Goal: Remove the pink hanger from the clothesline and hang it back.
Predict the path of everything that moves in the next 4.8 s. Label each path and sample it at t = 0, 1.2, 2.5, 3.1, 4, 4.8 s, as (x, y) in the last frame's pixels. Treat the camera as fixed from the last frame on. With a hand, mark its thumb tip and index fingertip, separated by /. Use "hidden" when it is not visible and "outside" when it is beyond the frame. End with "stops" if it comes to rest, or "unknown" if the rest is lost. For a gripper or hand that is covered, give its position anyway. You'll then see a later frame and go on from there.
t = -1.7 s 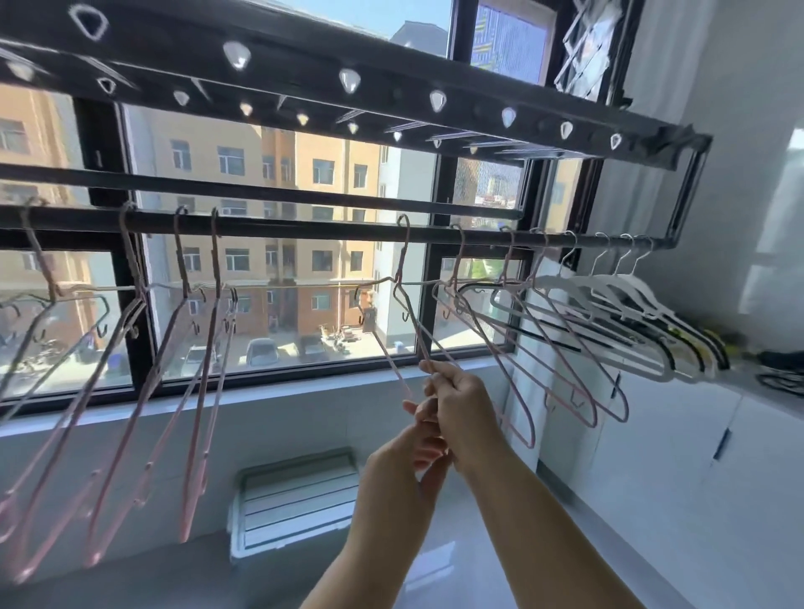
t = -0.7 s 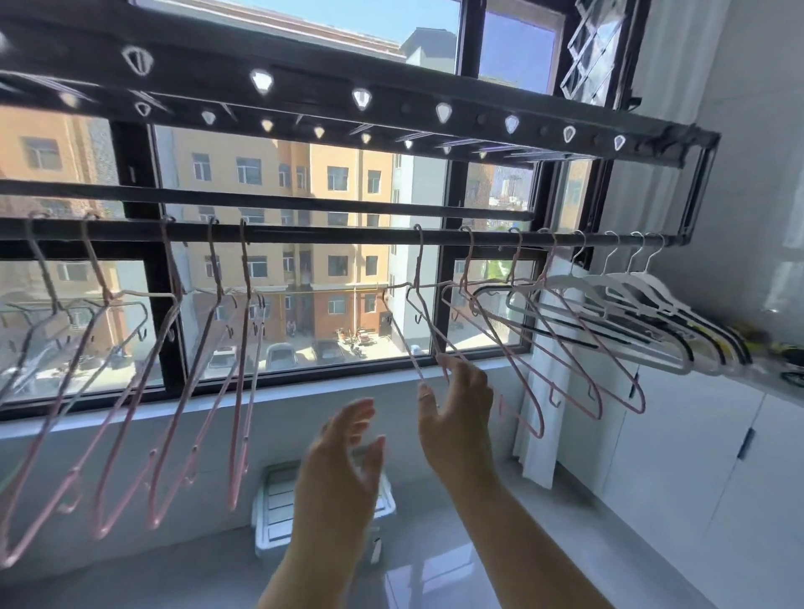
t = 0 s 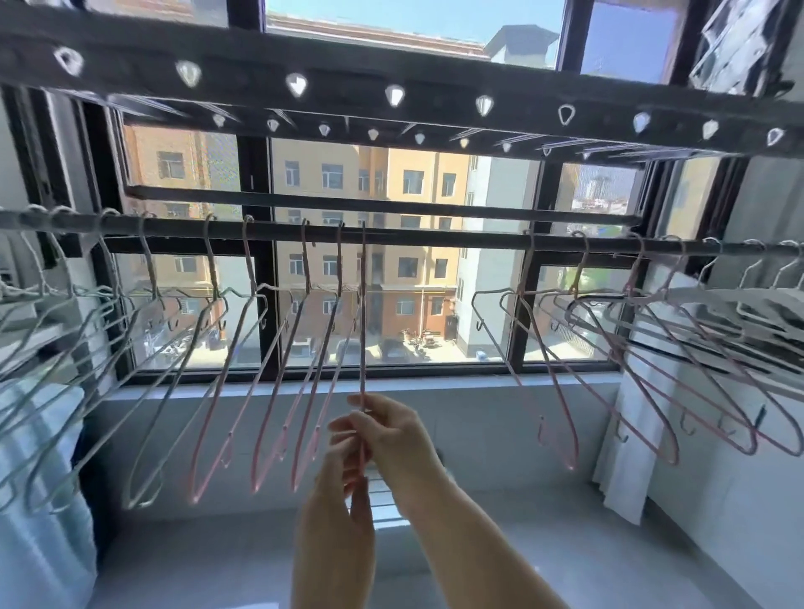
pink hanger: (363, 370) (482, 365) stops
pink hanger: (324, 374) (324, 374) (342, 365) (416, 365) stops
left hand: (366, 479)/(370, 434) (498, 466)/(511, 436) (333, 469)/(342, 418) (413, 470)/(428, 431) (295, 452)/(260, 410) unknown
right hand: (349, 414)/(339, 402) (484, 400)/(471, 392) (334, 401)/(319, 376) (415, 398)/(403, 372) (369, 411)/(371, 362) unknown

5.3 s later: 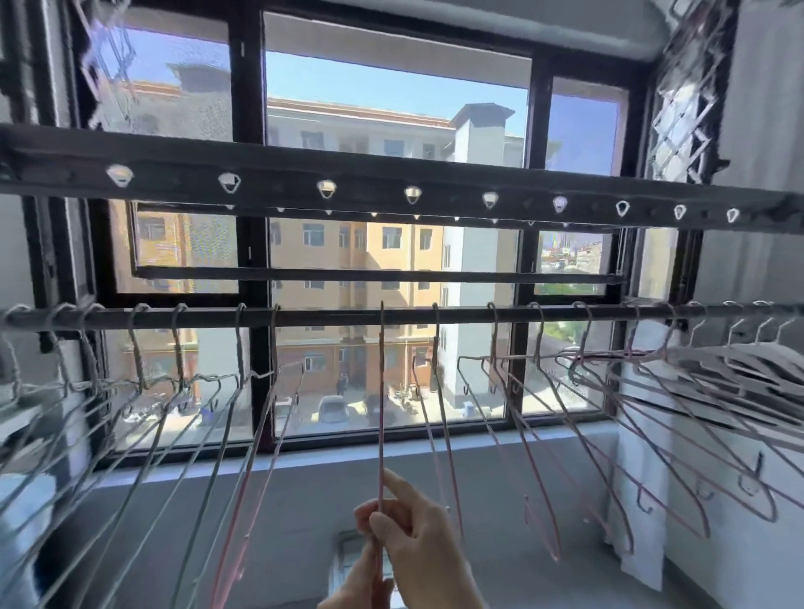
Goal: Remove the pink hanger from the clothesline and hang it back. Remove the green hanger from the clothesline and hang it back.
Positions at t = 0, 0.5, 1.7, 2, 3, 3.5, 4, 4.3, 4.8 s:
pink hanger: (261, 458) (261, 458) (305, 451) (308, 452) (312, 467) stops
green hanger: (220, 465) (220, 465) (220, 465) (220, 465) hidden hidden (239, 475) stops
green hanger: (151, 471) (151, 471) (151, 471) (151, 471) (151, 471) (151, 471) (151, 471) (140, 486) (119, 484)

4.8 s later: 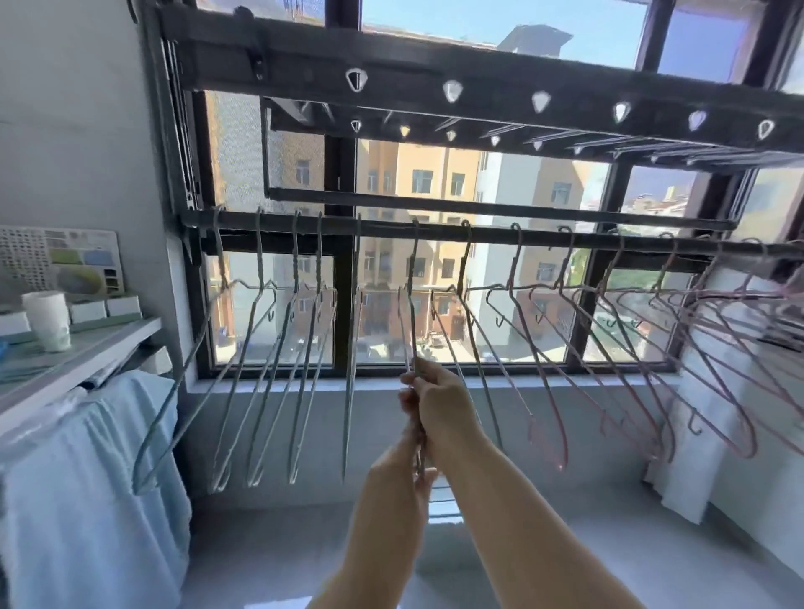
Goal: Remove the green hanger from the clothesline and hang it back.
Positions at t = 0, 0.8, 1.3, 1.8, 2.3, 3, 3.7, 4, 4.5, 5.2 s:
green hanger: (413, 362) (395, 368) stops
green hanger: (352, 374) (352, 374) (346, 349) (368, 354) (342, 359) stops
green hanger: (310, 374) (310, 374) (310, 374) (310, 374) (301, 361) (305, 366) (217, 351) stops
green hanger: (279, 374) (279, 374) (279, 374) (279, 374) (279, 374) (279, 374) (279, 374) (282, 368) (297, 363) (272, 369)
left hand: (432, 465)/(423, 397) (393, 456)/(381, 401) (363, 483)/(361, 391) (383, 492)/(405, 445) (300, 417)/(288, 359) (331, 448)/(332, 387) (288, 445)/(270, 399) (277, 441)/(278, 392) (278, 427)/(295, 386) (273, 448)/(289, 406)
right hand: (414, 384)/(399, 363) (359, 336)/(375, 306) (352, 374)/(350, 339) (374, 377)/(370, 343) (300, 366)/(304, 340) (325, 367)/(315, 349) (278, 344)/(282, 294) (279, 384)/(281, 355) (295, 383)/(302, 341) (279, 392)/(279, 342)

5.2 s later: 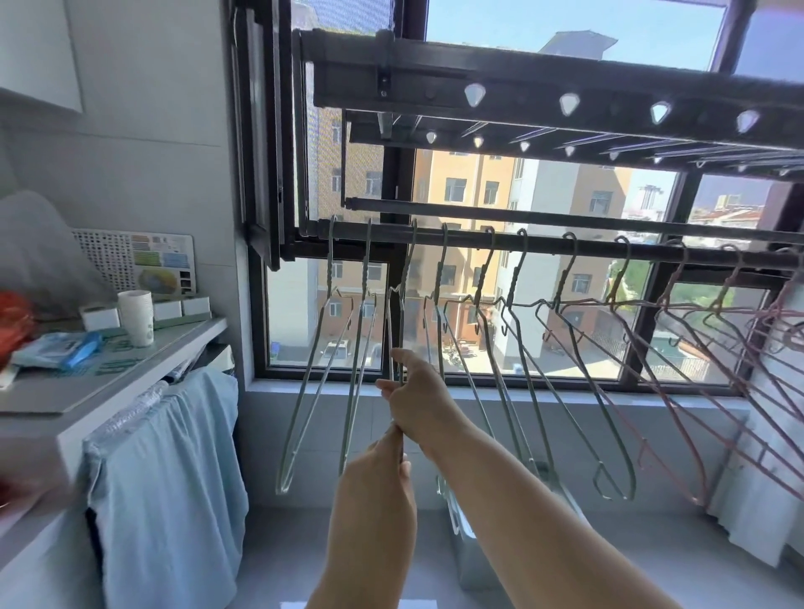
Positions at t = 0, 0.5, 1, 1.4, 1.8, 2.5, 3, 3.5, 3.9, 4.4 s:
green hanger: (525, 389) (525, 389) (525, 389) (525, 389) (525, 389) (525, 389) (525, 389) (525, 389) (525, 389) (515, 369)
green hanger: (490, 383) (490, 383) (490, 383) (490, 383) (490, 383) (490, 383) (490, 383) (502, 339) (481, 375) (475, 372)
green hanger: (440, 358) (440, 358) (440, 358) (440, 358) (440, 358) (457, 350) (468, 351) (455, 377) stops
green hanger: (402, 377) (405, 350) (405, 350) (405, 350) (405, 350) (414, 359) (432, 363) (429, 365) (420, 369) (424, 381)
left hand: (402, 454)/(415, 413) (404, 462)/(397, 422) (370, 479)/(358, 423) (374, 486)/(361, 419) (390, 464)/(357, 395) (428, 441)/(405, 379) (427, 434)/(415, 366) (419, 456)/(421, 382) (424, 445)/(420, 384) (480, 450)/(452, 390)
right hand: (395, 398)/(389, 348) (394, 366)/(393, 325) (341, 379)/(344, 360) (348, 390)/(358, 346) (417, 351)/(424, 303) (449, 377)/(446, 349) (469, 373)/(463, 346) (481, 369)/(491, 336) (486, 405)/(496, 359) (488, 398)/(477, 381)

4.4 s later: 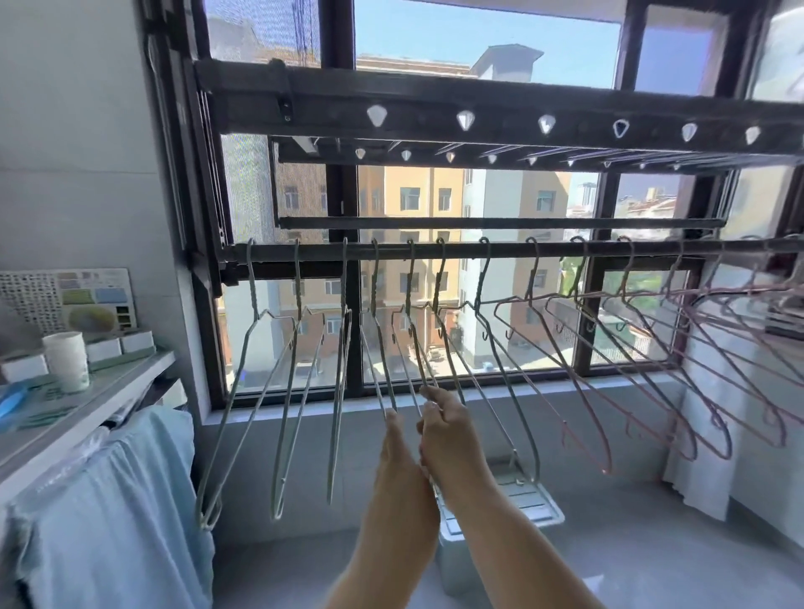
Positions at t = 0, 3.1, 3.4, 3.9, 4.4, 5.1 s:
green hanger: (494, 383) (494, 383) (513, 375) (506, 370) (522, 370) (519, 372)
green hanger: (442, 370) (535, 369) (535, 369) (535, 369) (535, 369) (505, 362)
green hanger: (412, 377) (459, 371) (457, 380) (423, 381) (437, 383) (452, 385)
left hand: (417, 452)/(388, 398) (474, 381)/(459, 332) (477, 458)/(459, 407) (443, 446)/(426, 406) (446, 441)/(436, 405) (468, 438)/(453, 408)
right hand: (425, 400)/(417, 385) (549, 384)/(550, 346) (524, 396)/(518, 392) (514, 382)/(493, 377) (537, 381)/(515, 375) (497, 429)/(479, 369)

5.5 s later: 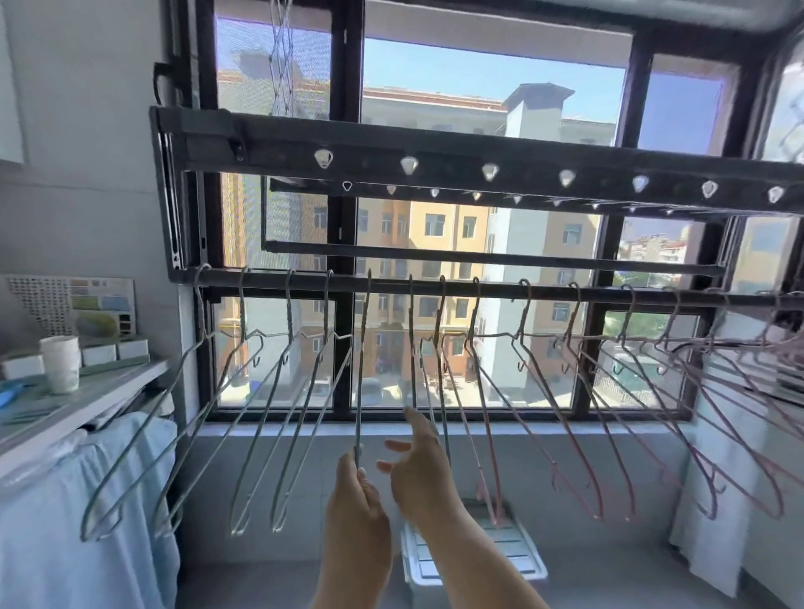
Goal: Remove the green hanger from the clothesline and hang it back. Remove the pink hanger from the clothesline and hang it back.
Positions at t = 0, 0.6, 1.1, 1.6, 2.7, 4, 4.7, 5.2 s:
pink hanger: (540, 417) (540, 417) (540, 417) (540, 417) (586, 410) (601, 420) stops
pink hanger: (475, 417) (475, 417) (475, 417) (475, 417) (543, 416) (533, 402) (533, 402) (533, 396)
green hanger: (440, 408) (440, 408) (440, 408) (440, 408) (440, 408) (440, 408) (473, 406) (473, 417)
green hanger: (415, 396) (423, 420) stops
green hanger: (361, 417) (359, 400) (375, 419) stops
left hand: (354, 470)/(356, 443) (363, 459)/(363, 437) (416, 477)/(367, 437) (534, 487)/(506, 435) (574, 485)/(548, 435) (486, 494)/(456, 441) (490, 482)/(496, 434) (505, 511)/(483, 456)
right hand: (404, 474)/(405, 405) (399, 428)/(408, 387) (523, 452)/(514, 414) (557, 443)/(550, 418) (599, 419)/(579, 404) (498, 446)/(482, 416) (479, 448)/(464, 423) (523, 434)/(516, 398)

